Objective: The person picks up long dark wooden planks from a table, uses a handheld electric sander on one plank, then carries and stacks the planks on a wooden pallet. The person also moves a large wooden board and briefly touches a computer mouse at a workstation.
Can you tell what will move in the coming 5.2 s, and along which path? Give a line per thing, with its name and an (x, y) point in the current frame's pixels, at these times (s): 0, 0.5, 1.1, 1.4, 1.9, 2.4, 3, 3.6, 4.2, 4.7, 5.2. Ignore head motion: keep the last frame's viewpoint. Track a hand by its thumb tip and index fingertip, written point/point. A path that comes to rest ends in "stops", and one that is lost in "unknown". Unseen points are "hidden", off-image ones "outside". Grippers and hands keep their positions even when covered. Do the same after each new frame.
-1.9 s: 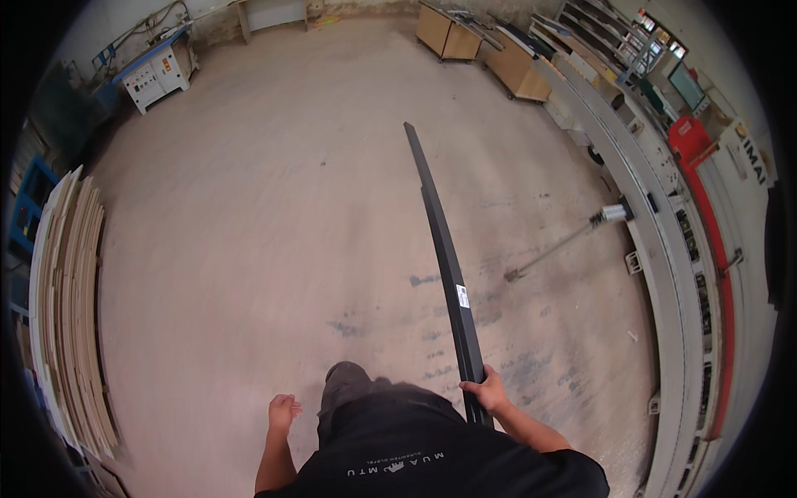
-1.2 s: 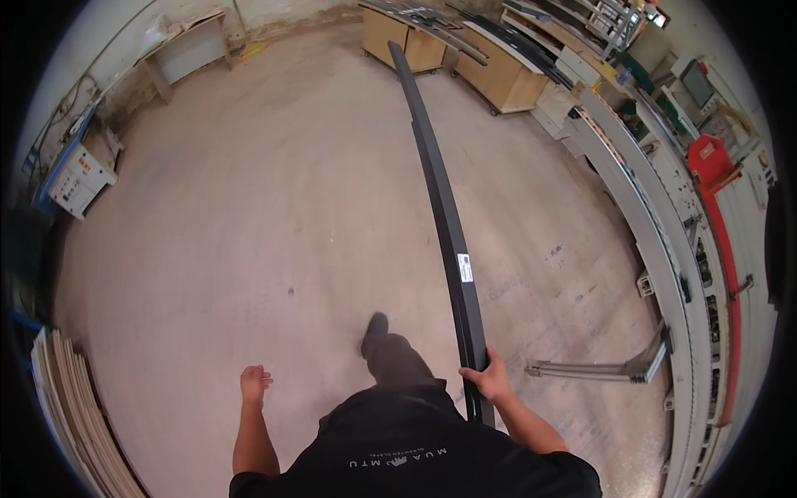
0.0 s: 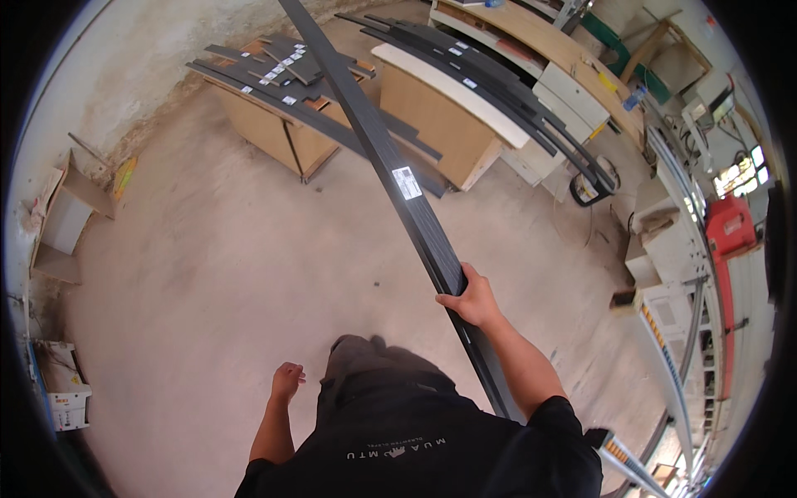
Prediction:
long dark plank bundle: (418, 209) (441, 100) (460, 76) (459, 81) (460, 85) (466, 76) stops
pair of long dark planks: (276, 102) (276, 102) (276, 102) (276, 102) (276, 102) (276, 102) (278, 103) (288, 110) (358, 97) (459, 101) (465, 108)
left hand: (301, 367)/(302, 371) (329, 296)/(330, 304) (398, 268)/(399, 277) (410, 249)/(411, 257) (410, 247)/(411, 256) (372, 224)/(362, 236) (331, 156)/(340, 168) (302, 141)/(317, 138) (344, 92)/(357, 90) (446, 95)/(446, 97) (454, 100)/(453, 106)
right hand: (441, 300)/(457, 272) (467, 155)/(475, 140) (486, 109)/(490, 96) (486, 111)/(488, 99) (484, 115)/(488, 106) (492, 108)/(492, 90) (386, 193)/(388, 166) (409, 203)/(408, 169) (511, 238)/(511, 201) (570, 220)/(569, 192) (570, 214)/(569, 190)

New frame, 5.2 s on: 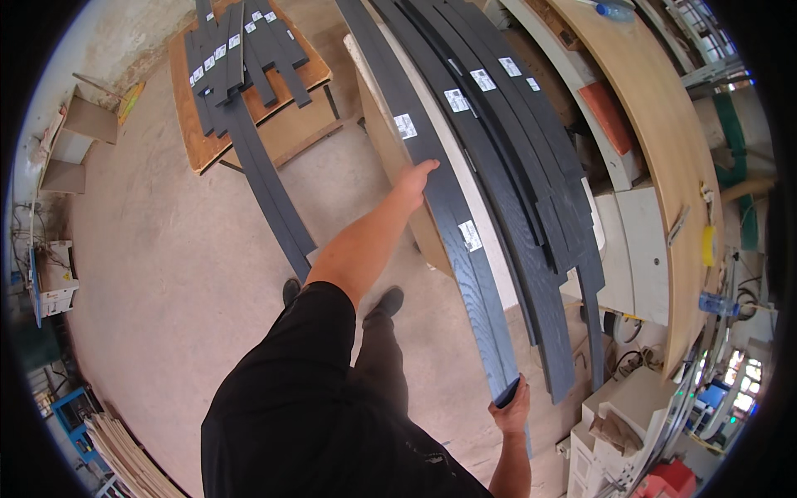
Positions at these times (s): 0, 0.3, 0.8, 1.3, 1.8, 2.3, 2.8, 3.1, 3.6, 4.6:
pair of long dark planks: (442, 183) (449, 177) (451, 179) (452, 171) stops
pair of medium dark planks: (230, 52) (230, 52) (230, 52) (230, 52) (229, 48) (226, 46) (275, 47) (386, 95) (434, 131) (436, 141)
left hand: (435, 158)/(436, 161) (440, 159)/(424, 182) (410, 194)/(401, 204) (233, 177)/(232, 188) (203, 203)/(204, 212) (206, 193)/(206, 202) (214, 190)/(213, 198) (243, 202)/(238, 209) (280, 227)/(272, 233) (263, 229)/(256, 237)
right hand: (495, 401)/(521, 374) (503, 385)/(528, 356) (489, 370)/(514, 345) (286, 161)/(303, 129) (228, 92)/(253, 60) (223, 92)/(251, 61) (288, 116)/(314, 76) (389, 179)/(422, 141) (445, 211)/(470, 173) (437, 215)/(460, 181)

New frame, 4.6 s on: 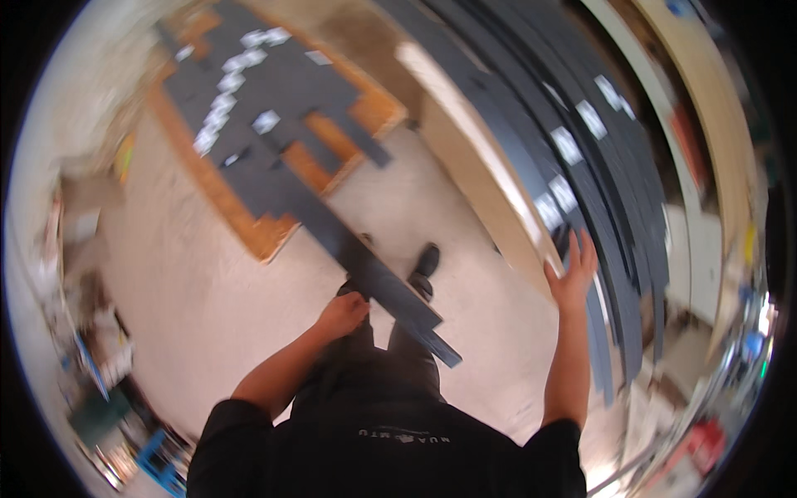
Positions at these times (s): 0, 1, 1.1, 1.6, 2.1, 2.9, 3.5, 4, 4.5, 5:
medium dark plank: (225, 97) (225, 108) (225, 110) (231, 124) (232, 142) (235, 175) (245, 206) (238, 198) (247, 195) (244, 194)
short dark plank: (217, 118) (224, 123) (224, 125) (233, 140) (233, 160) (238, 192) (250, 227) (243, 217) (252, 215) (250, 214)
short dark plank: (209, 134) (216, 142) (220, 145) (228, 162) (224, 178) (227, 206) (229, 237) (226, 232) (234, 231) (228, 226)
left hand: (368, 305)/(361, 312) (225, 172)/(229, 176) (225, 161)/(227, 163) (246, 162)/(233, 168) (250, 167)/(227, 180) (253, 209)/(232, 212) (261, 240)/(262, 237) (259, 238)/(263, 234) (257, 235)/(263, 230) (255, 232)/(264, 226)
right hand: (546, 262)/(569, 232) (239, 168)/(246, 125) (241, 174)/(246, 131) (255, 174)/(257, 138) (258, 191)/(253, 157) (263, 228)/(262, 184) (259, 246)/(269, 223) (246, 231)/(257, 209) (254, 228)/(271, 204) (252, 228)/(268, 206)

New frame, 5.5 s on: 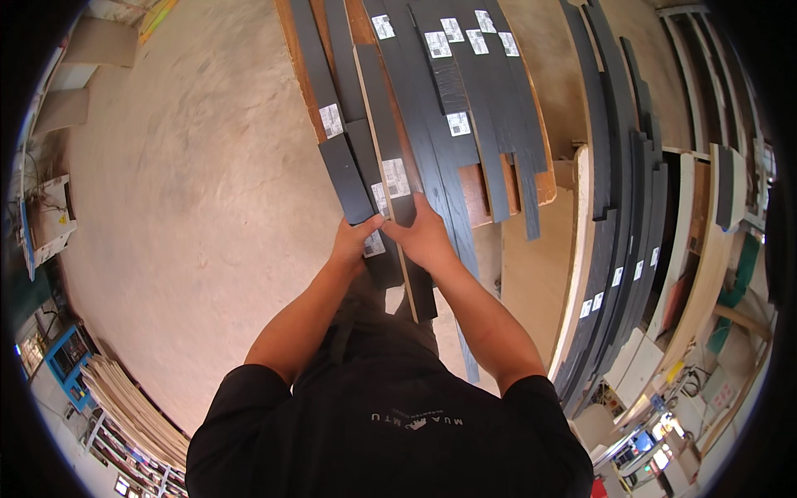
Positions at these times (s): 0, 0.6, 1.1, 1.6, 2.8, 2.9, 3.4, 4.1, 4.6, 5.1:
medium dark plank: (395, 181) (404, 180) (391, 163) (390, 161) (427, 112) stops
short dark plank: (375, 194) (383, 196) (375, 180) (372, 181) (393, 168) (393, 168) (393, 164) (382, 183) (472, 211) (576, 319)
short dark plank: (356, 203) (356, 201) (354, 186) (349, 187) (356, 178) (352, 180) (346, 178) (358, 182) (443, 215) (574, 308)
narrow dark plank pair: (337, 112) (337, 112) (337, 112) (337, 112) (337, 112) (337, 112) (337, 112) (336, 114) (442, 114) (629, 280)
left hand: (380, 213)/(379, 201) (382, 216)/(377, 202) (375, 195)/(370, 186) (374, 202)/(370, 192) (382, 190)/(369, 177) (378, 191)/(366, 182) (342, 180)/(355, 183) (364, 194)/(373, 190) (442, 234)/(434, 212) (572, 306)/(567, 294)
right hand: (384, 224)/(402, 200) (390, 221)/(407, 198) (388, 208)/(405, 183) (387, 210)/(399, 179) (420, 151)/(438, 122) (417, 149)/(433, 117) (386, 188)/(401, 153) (360, 212)/(377, 169) (450, 256)/(473, 208) (550, 357)/(591, 324)

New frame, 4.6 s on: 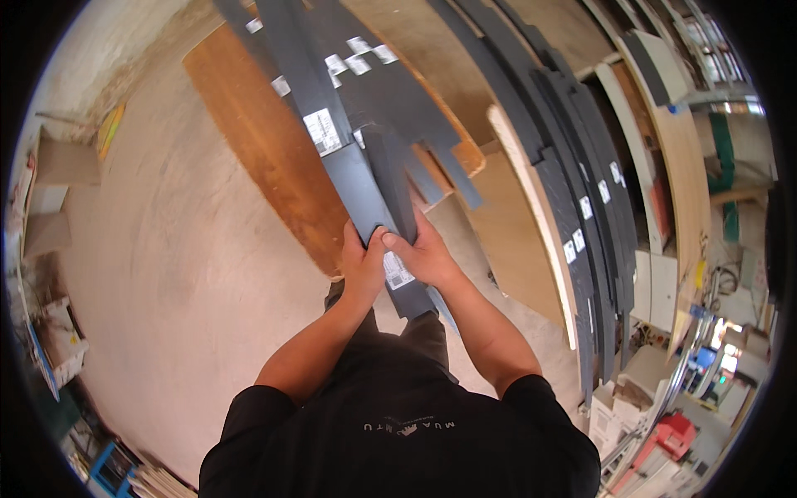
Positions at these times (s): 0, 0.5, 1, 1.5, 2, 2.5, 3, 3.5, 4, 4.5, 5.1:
short dark plank: (395, 199) (562, 264) (575, 275) (580, 276) (588, 275) (573, 269) (567, 262) (573, 262) (574, 307) (584, 293) (582, 204)
short dark plank: (370, 212) (549, 252) (567, 270) (571, 274) (581, 276) (566, 289) (552, 270) (555, 271) (559, 330) (567, 307) (570, 210)
narrow dark plank pair: (325, 128) (570, 190) (598, 225) (611, 241) (621, 269) (640, 260) (640, 260) (640, 260) (601, 257) (593, 245) (579, 237)
left hand: (378, 229)/(368, 215) (547, 252)/(540, 245) (568, 268)/(558, 258) (572, 271)/(562, 261) (576, 278)/(567, 277) (562, 277)/(556, 278) (541, 246)/(537, 249) (549, 219)/(553, 210) (528, 216)/(539, 215) (535, 213)/(545, 203) (490, 286)/(491, 277)
right hand: (381, 238)/(392, 195) (547, 309)/(574, 260) (575, 308)/(591, 276) (582, 307)/(596, 279) (590, 305)/(603, 281) (574, 315)/(588, 293) (560, 298)/(574, 275) (559, 300)/(572, 278) (563, 350)/(578, 328) (569, 332)/(586, 310) (569, 236)/(583, 218)

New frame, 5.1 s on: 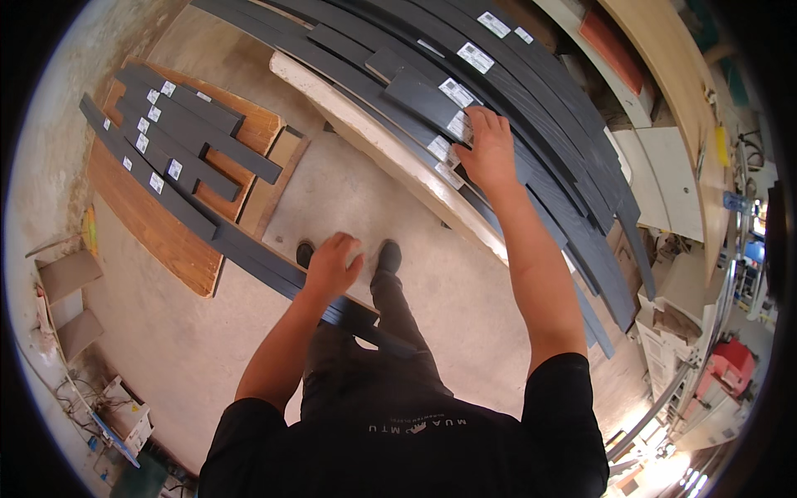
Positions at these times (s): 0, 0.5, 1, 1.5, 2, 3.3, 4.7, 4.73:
short dark plank: (436, 93) (441, 105) (441, 105) (441, 105) (447, 108) (448, 109) hidden hidden
short dark plank: (438, 110) (424, 123) (444, 132) (297, 192) (370, 194) (418, 131) hidden hidden
left hand: (359, 255)/(357, 243) (333, 286)/(331, 275) (292, 295)/(289, 285) (312, 216)/(308, 200) (356, 211)/(351, 171) (410, 141)/(421, 128) (174, 266)/(168, 259) (174, 265)/(168, 258)
right hand: (458, 146)/(467, 112) (436, 156)/(450, 128) (472, 190)/(495, 165) (352, 275)/(368, 230) (458, 139)/(468, 107) (451, 172)/(460, 136) (208, 222)/(192, 193) (210, 224)/(193, 197)

